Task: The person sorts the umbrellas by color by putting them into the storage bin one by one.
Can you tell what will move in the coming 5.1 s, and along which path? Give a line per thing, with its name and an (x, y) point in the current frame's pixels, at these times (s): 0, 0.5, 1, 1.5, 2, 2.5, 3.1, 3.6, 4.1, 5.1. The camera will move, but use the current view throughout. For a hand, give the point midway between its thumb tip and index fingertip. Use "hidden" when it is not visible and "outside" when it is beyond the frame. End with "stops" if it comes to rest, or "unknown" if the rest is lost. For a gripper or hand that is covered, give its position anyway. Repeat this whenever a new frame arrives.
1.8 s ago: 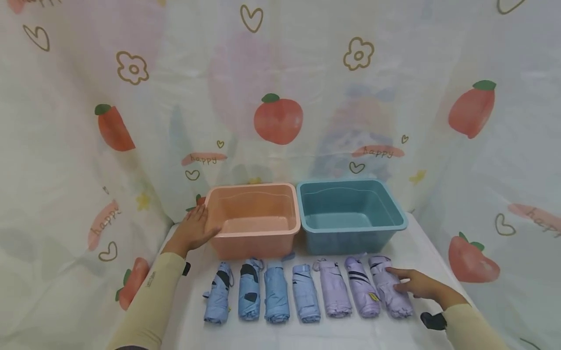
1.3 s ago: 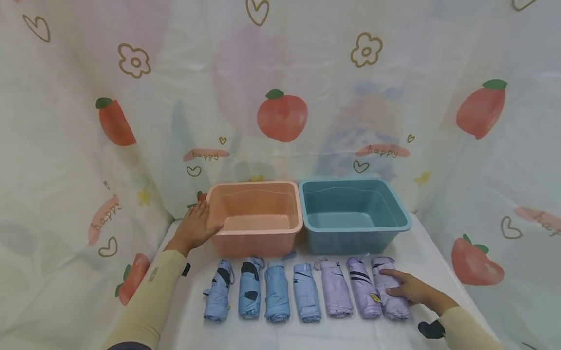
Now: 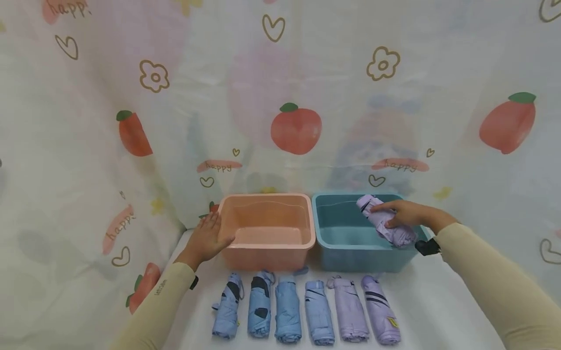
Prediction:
lilac folded umbrella with dark band: (386, 221) (360, 229) (344, 236) (336, 235) (325, 232) (329, 235) stops
purple folded umbrella with black stripes and yellow patch: (381, 310) (381, 310) (381, 310) (381, 310) (381, 310) (381, 310) (381, 310) (381, 310) (379, 309) (410, 298)
right hand: (385, 219) (361, 227) (353, 235) (344, 237) (332, 235) (349, 223) (395, 256) (397, 296) (384, 303) (414, 296)

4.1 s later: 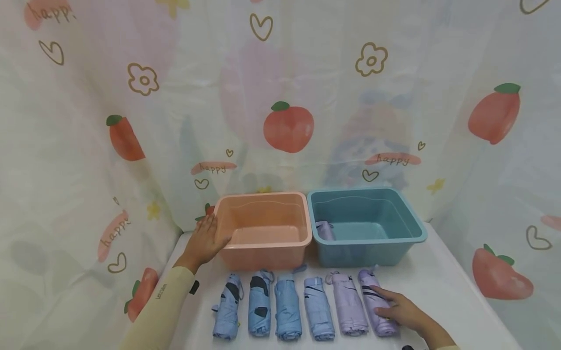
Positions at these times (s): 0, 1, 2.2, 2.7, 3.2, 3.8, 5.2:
purple folded umbrella with black stripes and yellow patch: (377, 303) (407, 291) (378, 220) (362, 231) (348, 230) (338, 233) (339, 231)
right hand: (381, 297) (410, 288) (382, 220) (369, 233) (352, 231) (341, 231) (392, 236)

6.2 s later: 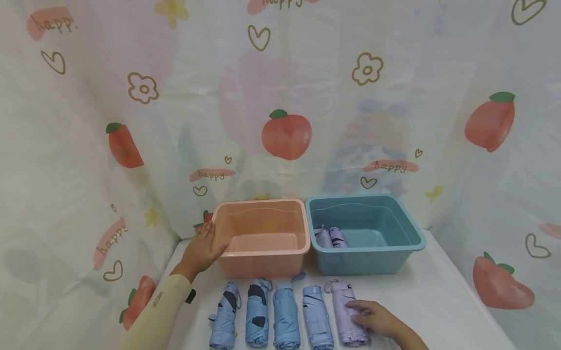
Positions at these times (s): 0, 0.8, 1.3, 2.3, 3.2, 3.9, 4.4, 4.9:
pale lilac folded umbrella: (348, 314) (348, 316) (372, 310) (390, 231) (376, 231) (359, 237) (357, 238) (352, 238)
right hand: (357, 310) (354, 310) (375, 303) (392, 228) (382, 231) (371, 239) (368, 237) (361, 235)

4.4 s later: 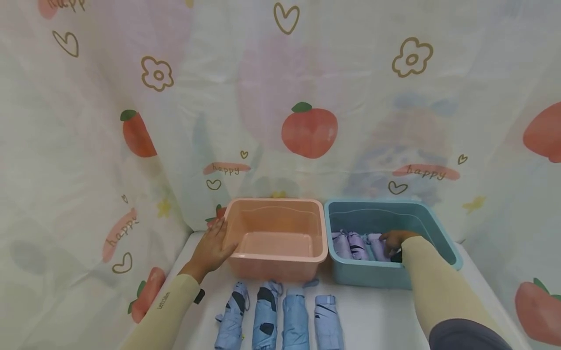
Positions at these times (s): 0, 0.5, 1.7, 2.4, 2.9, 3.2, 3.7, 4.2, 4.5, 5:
periwinkle blue folded umbrella with black patch: (232, 317) (232, 317) (232, 317) (232, 317) (232, 317) (232, 317) (232, 317) (232, 319) (232, 319) (227, 307)
left hand: (242, 231) (242, 231) (242, 232) (242, 232) (241, 232) (232, 240) (235, 298) (254, 309) (253, 311) (247, 305)
right hand: (392, 247) (384, 245) (426, 235) (431, 238) (432, 237) unknown

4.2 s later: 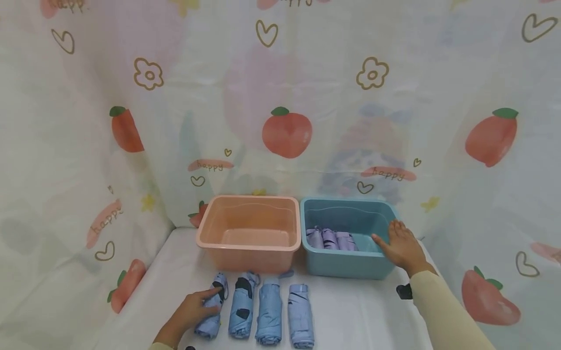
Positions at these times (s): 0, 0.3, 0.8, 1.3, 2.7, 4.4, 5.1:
periwinkle blue folded umbrella with black patch: (211, 307) (211, 308) (207, 293) (213, 264) (251, 230) hidden (281, 238)
left hand: (233, 298) (232, 300) (226, 292) (232, 263) (270, 231) unknown

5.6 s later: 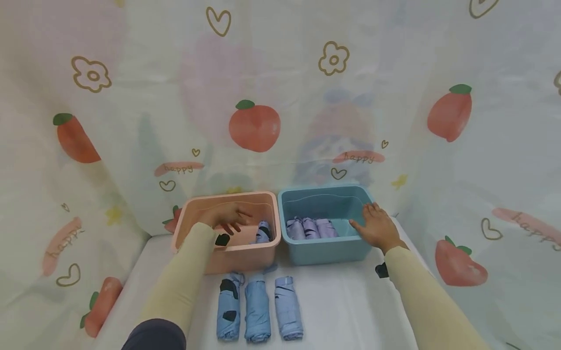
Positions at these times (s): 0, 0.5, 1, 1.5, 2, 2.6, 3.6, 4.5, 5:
sky blue folded umbrella with black spots: (229, 308) (229, 308) (229, 308) (229, 308) (233, 308) (231, 310) (204, 256) (222, 222) (229, 233)
left hand: (260, 219) (242, 231) (230, 256) (234, 297) (247, 295) (247, 299) (218, 253) (238, 219) (246, 231)

